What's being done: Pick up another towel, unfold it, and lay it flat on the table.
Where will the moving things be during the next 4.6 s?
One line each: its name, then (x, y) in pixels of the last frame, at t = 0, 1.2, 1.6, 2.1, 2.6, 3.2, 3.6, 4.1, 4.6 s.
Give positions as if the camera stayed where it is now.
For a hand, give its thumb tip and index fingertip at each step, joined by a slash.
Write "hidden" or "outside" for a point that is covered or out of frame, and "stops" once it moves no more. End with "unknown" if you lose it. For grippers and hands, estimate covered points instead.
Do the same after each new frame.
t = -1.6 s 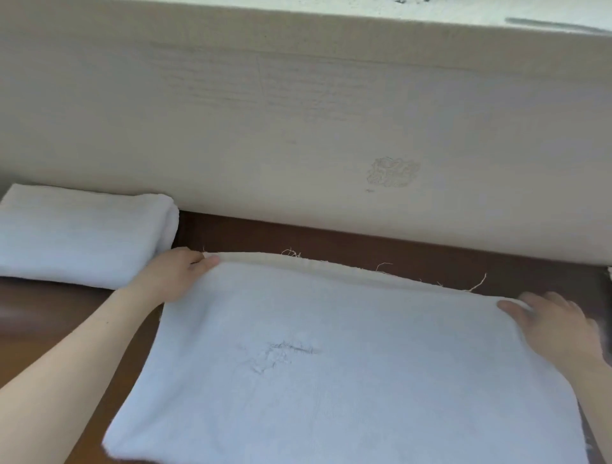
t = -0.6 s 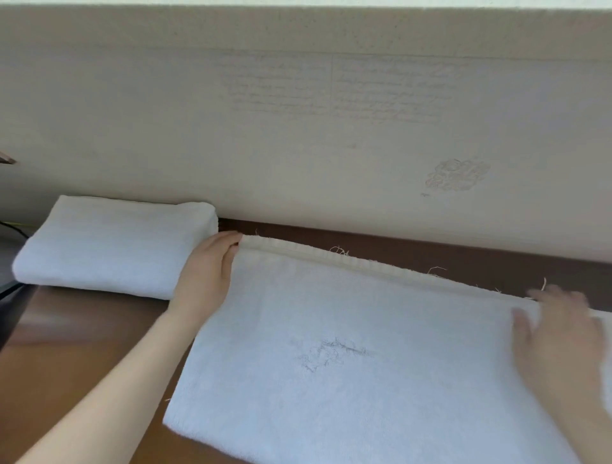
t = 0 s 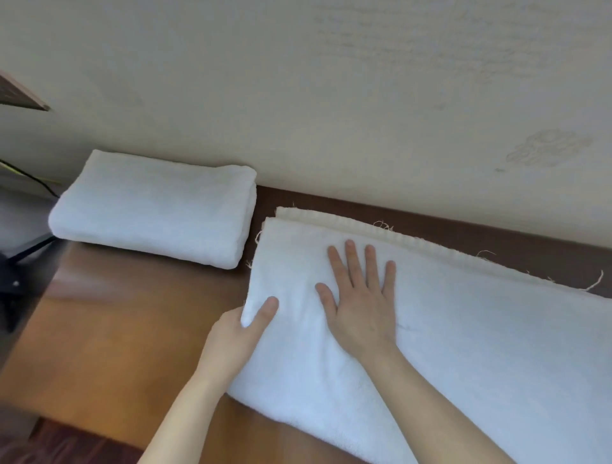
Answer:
white towel with frayed edge: (445, 359) (428, 381) (435, 373) (435, 380) (410, 366) (416, 371) (454, 379) (467, 385) (470, 393)
left hand: (276, 296)/(271, 327) (257, 285)/(238, 317) (275, 261)/(248, 291) (290, 297)/(254, 284) (380, 354)/(364, 309) outside outside outside outside
right hand: (323, 283)/(337, 249) (340, 303)/(353, 266) (358, 311)/(374, 277) (434, 335)/(451, 299) outside outside outside outside outside

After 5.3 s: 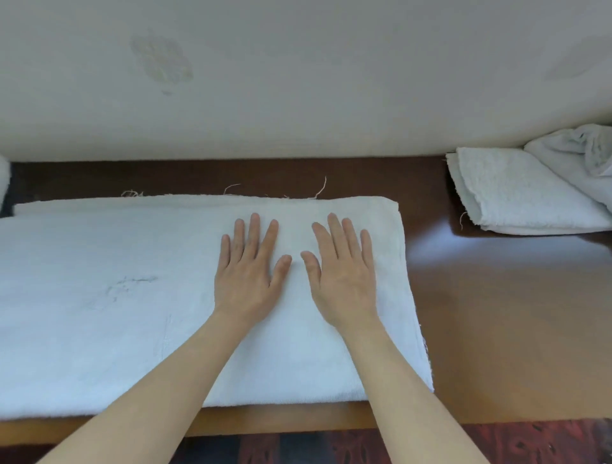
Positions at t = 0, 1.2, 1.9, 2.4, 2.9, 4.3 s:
white towel with frayed edge: (196, 297) (247, 275) (237, 268) (243, 255) (235, 242) (223, 254)
left hand: (285, 255)/(271, 219) (108, 211)/(102, 204) (65, 168)/(56, 199) (81, 152)/(77, 171) (84, 145)/(73, 178) (301, 297)/(299, 256)
right hand: (312, 250)/(322, 229) (377, 211)/(385, 190) (385, 178)/(397, 195) (398, 168)/(409, 188) (376, 151)/(399, 177) (413, 224)/(410, 263)

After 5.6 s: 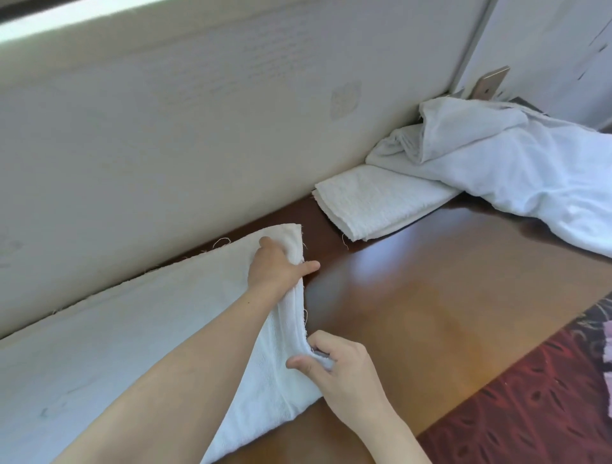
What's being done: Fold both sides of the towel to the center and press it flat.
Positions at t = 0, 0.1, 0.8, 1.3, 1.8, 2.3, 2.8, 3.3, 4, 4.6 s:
white towel with frayed edge: (134, 378) (134, 380) (76, 407) outside outside outside outside outside outside outside
left hand: (318, 261)/(275, 248) (315, 260)/(278, 250) (230, 255)/(213, 261) (33, 327)/(38, 339) outside outside outside outside outside outside
right hand: (285, 358)/(329, 365) (279, 358)/(326, 364) (161, 409)/(234, 399) outside outside outside outside (63, 398)/(98, 370) (92, 380)/(133, 367) (68, 412)/(80, 369)

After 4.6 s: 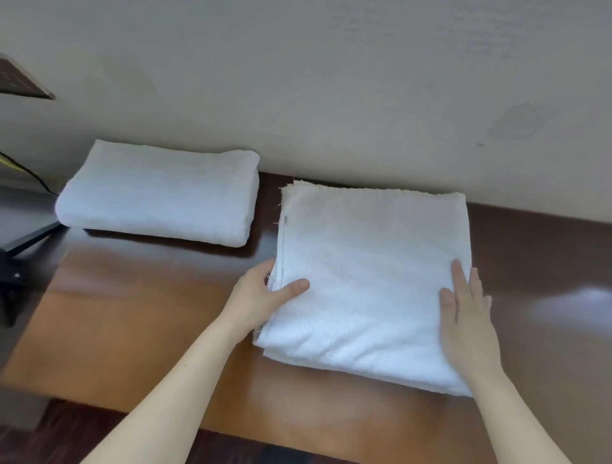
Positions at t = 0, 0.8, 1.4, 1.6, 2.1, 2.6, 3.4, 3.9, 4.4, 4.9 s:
white towel with frayed edge: (371, 285) (371, 289) (369, 286) (370, 285) (373, 284) (374, 287) (375, 285) (364, 333) (361, 347) (366, 356)
left hand: (309, 280)/(300, 270) (294, 297)/(294, 317) (325, 190)/(311, 206) (328, 189)/(319, 190) (310, 241)/(297, 251) (311, 316)/(278, 300) (380, 314)/(371, 270) (344, 406)/(342, 342) outside/(337, 394) outside/(340, 407)
right hand: (448, 289)/(457, 261) (462, 293)/(465, 263) (414, 285)/(424, 254) (430, 280)/(432, 251) (426, 280)/(432, 250) (422, 281)/(434, 247) (415, 297)/(424, 266) (411, 371)/(422, 331) outside/(397, 404) outside/(395, 410)

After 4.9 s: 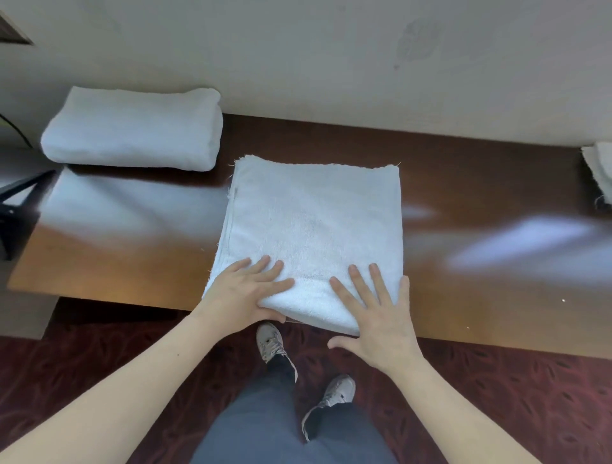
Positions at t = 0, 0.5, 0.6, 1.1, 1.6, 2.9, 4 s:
white towel with frayed edge: (311, 241) (310, 234) (307, 226) (314, 186) (335, 179) (325, 180) (319, 175)
left hand: (286, 317)/(292, 282) (289, 284)/(268, 273) (289, 272)/(252, 252) (297, 176)/(275, 193) (311, 143)/(288, 156) (297, 138)/(266, 165) (292, 152)/(281, 134)
right hand: (327, 349)/(336, 283) (335, 301)/(332, 261) (340, 287)/(352, 280) (351, 191)/(394, 167) (360, 161)/(370, 166) (367, 133)/(385, 156) (351, 160)/(354, 143)

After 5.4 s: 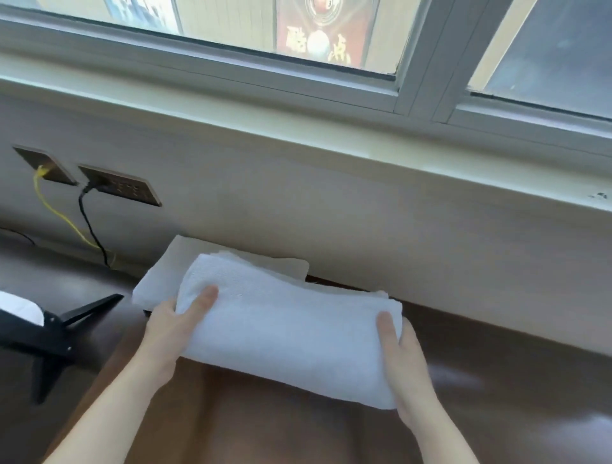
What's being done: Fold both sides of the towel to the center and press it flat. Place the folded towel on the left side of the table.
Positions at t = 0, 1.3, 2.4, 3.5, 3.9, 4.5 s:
white towel with frayed edge: (292, 330) (233, 269) (212, 272) (223, 279) stops
left hand: (221, 287)/(212, 296) (180, 228)/(162, 247) (243, 264)/(246, 243) (212, 249)/(207, 231) (212, 251)/(207, 229) (226, 263)/(228, 238)
right hand: (383, 310)/(376, 312) (303, 252)/(312, 270) (250, 256)/(266, 245) (258, 269)/(266, 246) (256, 269)/(269, 248) (245, 265)/(263, 245)

